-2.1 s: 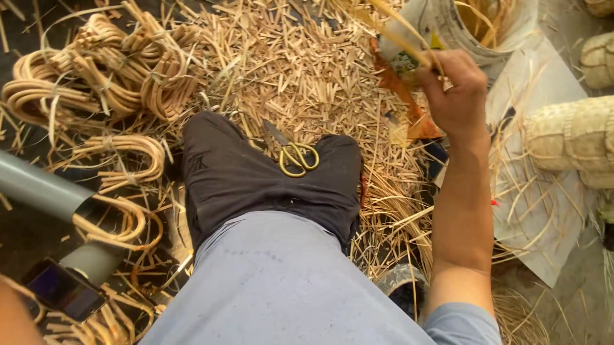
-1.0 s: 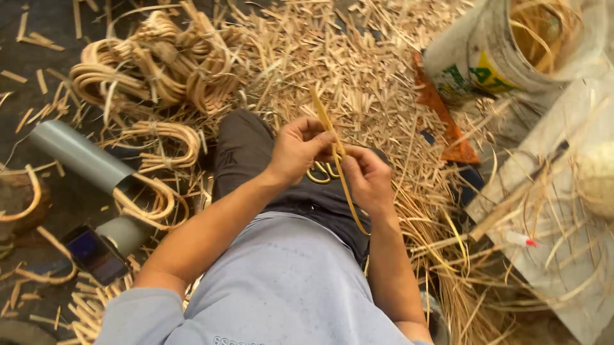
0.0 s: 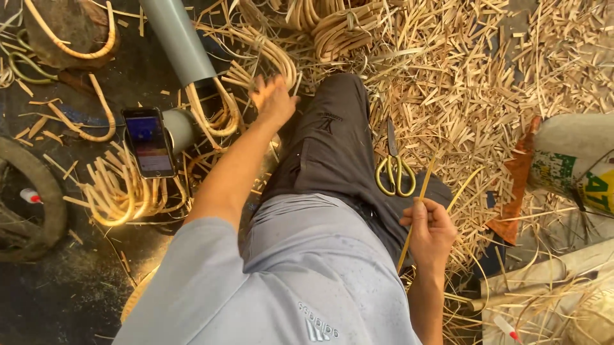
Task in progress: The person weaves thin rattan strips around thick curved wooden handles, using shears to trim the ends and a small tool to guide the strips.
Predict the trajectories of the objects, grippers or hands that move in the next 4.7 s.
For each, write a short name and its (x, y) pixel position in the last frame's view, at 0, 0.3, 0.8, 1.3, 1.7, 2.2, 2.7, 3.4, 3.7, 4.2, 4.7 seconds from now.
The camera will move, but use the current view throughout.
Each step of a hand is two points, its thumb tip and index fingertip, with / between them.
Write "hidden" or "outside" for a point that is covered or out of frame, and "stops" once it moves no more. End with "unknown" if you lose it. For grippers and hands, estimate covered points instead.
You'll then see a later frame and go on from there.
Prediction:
thin yellow rattan strip: (411, 230) (407, 227) (383, 201) (383, 220) (385, 228) (384, 230) (382, 227) (413, 186) (414, 189) (374, 217) (386, 218)
bundle of curved rattan handles: (269, 59) (281, 55) (362, 111) (378, 135) (376, 137) (381, 136) (382, 133) (338, 94) (295, 80) (374, 122) (342, 104)
U-shaped rattan handle: hidden hidden hidden hidden (389, 141) (392, 141) (395, 142) (398, 162) (404, 163) (379, 139) (406, 158)
left hand: (298, 94)/(280, 73) (307, 82)/(297, 75) (355, 145)/(360, 133) (371, 170)/(375, 148) (367, 169)/(374, 150) (369, 169)/(377, 150) (368, 171)/(378, 149) (348, 140)/(341, 129) (307, 110)/(299, 98) (363, 158)/(366, 142) (350, 147)/(344, 138)
right hand: (419, 204)/(416, 201) (412, 201)/(409, 198) (384, 165)/(386, 157) (386, 163)/(387, 151) (379, 169)/(396, 151) (385, 169)/(395, 153) (386, 167)/(397, 152) (396, 182)/(404, 164) (398, 181)/(410, 163) (367, 163)/(375, 148) (402, 167)/(401, 163)

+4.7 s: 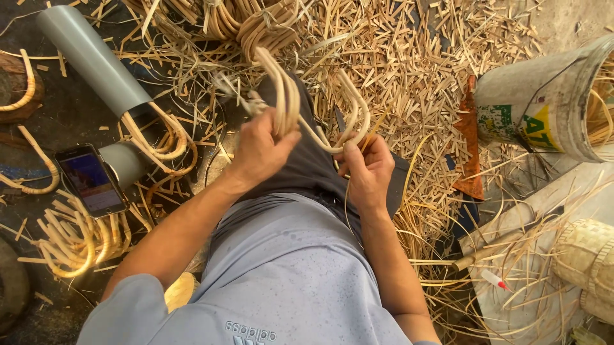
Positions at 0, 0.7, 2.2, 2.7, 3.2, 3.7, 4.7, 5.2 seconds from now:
thin yellow rattan strip: (346, 196) (404, 186) (424, 163) (420, 165) (420, 170) (422, 181) (422, 184) (394, 222)
bundle of curved rattan handles: (276, 94) (296, 99) (241, 72) stops
U-shaped rattan handle: (353, 134) (343, 162) (335, 181) (322, 156) (349, 191) (356, 197) (355, 197) (354, 183)
left hand: (298, 134)/(291, 127) (311, 129)/(303, 116) (333, 188)/(339, 176) (322, 149)/(328, 143) (339, 188)/(346, 182) (344, 195)/(350, 183) (346, 193)/(351, 187) (344, 179)/(343, 174)
right hand: (351, 143)/(350, 140) (327, 181)/(332, 150) (339, 185)/(343, 180) (399, 193)/(395, 192) (378, 200)/(381, 196) (370, 206)/(369, 196) (367, 202)/(365, 191) (355, 214)/(358, 205)

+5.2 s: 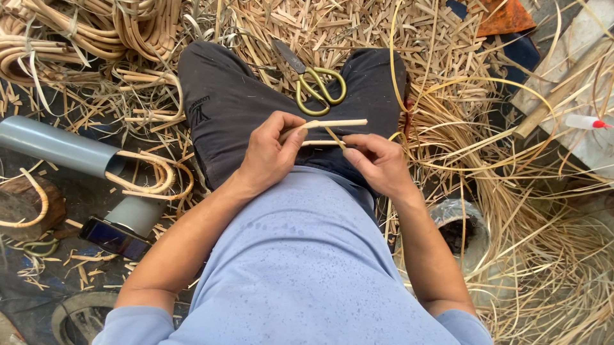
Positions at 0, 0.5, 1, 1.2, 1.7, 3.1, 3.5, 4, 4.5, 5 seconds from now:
thin yellow rattan strip: (393, 137) (387, 144) (384, 139) (383, 141) (387, 132) (383, 140) (351, 180) (395, 85) (312, 146) (328, 165)
left hand: (304, 131)/(302, 125) (308, 128)/(308, 123) (309, 129)/(305, 126) (309, 128)/(307, 125) (310, 127)/(308, 125) (305, 131)/(304, 126) (306, 130)/(306, 126) (303, 126)/(301, 122) (308, 129)/(306, 128) (316, 134)/(315, 132)
right hand: (347, 152)/(347, 140) (324, 149)/(319, 144) (317, 149)/(313, 155) (323, 170)/(321, 162) (319, 145)/(308, 131) (378, 149)/(375, 139) (366, 185)/(365, 179) (309, 137)/(305, 146) (317, 151)/(315, 155) (321, 143)/(320, 140)

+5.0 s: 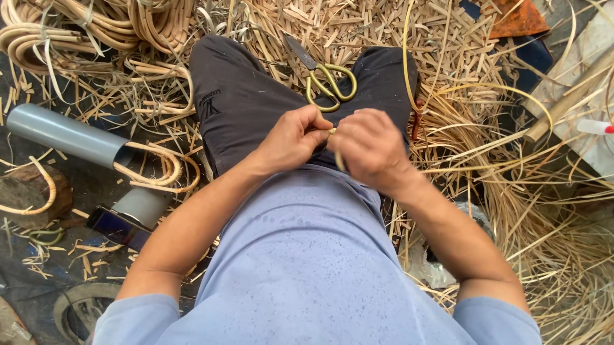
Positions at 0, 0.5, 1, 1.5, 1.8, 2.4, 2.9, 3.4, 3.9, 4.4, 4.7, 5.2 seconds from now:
thin yellow rattan strip: (340, 161) (378, 170) (376, 170) (350, 185) (378, 171) (374, 169) (388, 162) (387, 124) (414, 119) (352, 151) (350, 154) (330, 165)
U-shaped rattan handle: (330, 132) (344, 139) (346, 136) (338, 122) (345, 138) (345, 134) (351, 145) (337, 127) (329, 130) (338, 137) (338, 138) (338, 128)
left hand: (327, 132)/(327, 130) (333, 142)/(326, 134) (331, 137)/(328, 129) (326, 119)/(322, 117) (333, 141)/(328, 135) (333, 139)/(326, 133) (333, 142)/(341, 133) (323, 125)/(326, 122) (327, 129)/(330, 126) (331, 141)/(327, 134) (326, 142)/(322, 137) (323, 129)/(327, 123)
right hand: (333, 139)/(331, 136) (343, 116)/(344, 118) (345, 116)/(347, 117) (332, 146)/(333, 144) (348, 113)/(348, 114) (346, 110)/(348, 110) (328, 126)/(336, 137) (410, 108)/(415, 107) (330, 142)/(327, 135) (343, 119)/(340, 118) (335, 121)/(337, 122) (326, 146)/(325, 144)

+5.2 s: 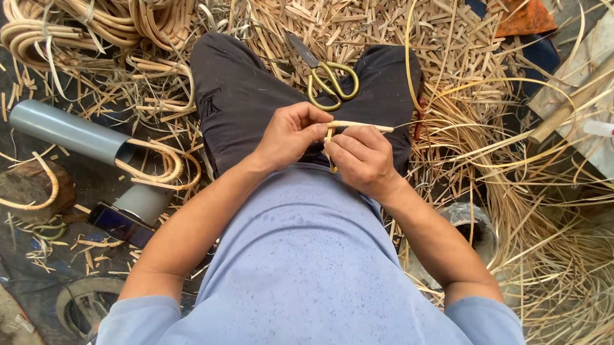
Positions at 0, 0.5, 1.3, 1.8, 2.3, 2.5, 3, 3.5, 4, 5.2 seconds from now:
thin yellow rattan strip: (332, 165) (354, 152) (387, 131) (352, 182) (418, 175) (343, 176) (337, 140) (404, 172) (368, 173) (343, 161)
left hand: (325, 127)/(330, 120) (329, 137)/(324, 132) (328, 128)/(332, 119) (332, 122)/(338, 116) (330, 124)/(336, 119) (330, 125)/(335, 120) (333, 122)/(336, 119) (336, 124)/(341, 121) (338, 134)/(344, 135) (330, 127)/(332, 121)
right hand: (327, 144)/(327, 143) (338, 115)/(337, 112) (401, 130)/(387, 130) (364, 195)/(360, 184) (336, 154)/(332, 153) (351, 145)/(344, 130) (337, 153)/(338, 144) (336, 159)/(331, 151) (341, 130)/(354, 123) (345, 185)/(352, 164)

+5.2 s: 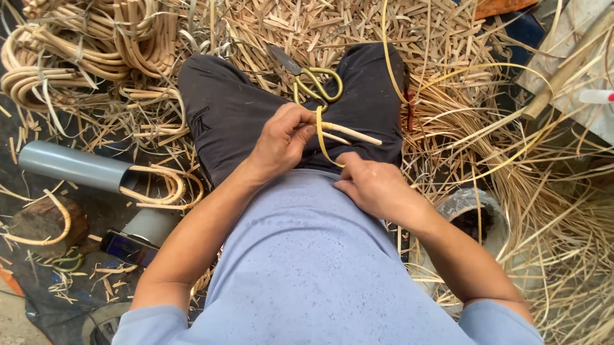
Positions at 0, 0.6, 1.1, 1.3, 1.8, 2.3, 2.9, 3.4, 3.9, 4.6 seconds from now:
thin yellow rattan strip: (331, 160) (380, 93) (333, 152) (346, 150) (343, 168) (340, 196) (356, 112) (392, 89) (390, 113) (383, 140)
U-shaped rattan handle: (334, 129) (332, 134) (330, 116) (328, 115) (333, 121) (324, 134) (335, 138) (330, 130) (331, 126) (324, 116)
left hand: (314, 128)/(315, 122) (316, 133)/(318, 127) (316, 120)/(318, 116) (314, 119)/(316, 115) (319, 124)/(321, 119) (326, 136)/(327, 134) (320, 140)/(322, 128) (311, 131)/(313, 126) (308, 130)/(311, 124) (309, 121)/(311, 117)
right hand: (335, 184)/(340, 162) (399, 97)/(399, 93) (325, 169)/(331, 146) (329, 145)/(336, 133) (338, 146)/(322, 133) (323, 128)/(328, 123) (325, 121)/(326, 126) (411, 98)/(402, 109) (408, 123)/(409, 122) (318, 143)/(321, 135)

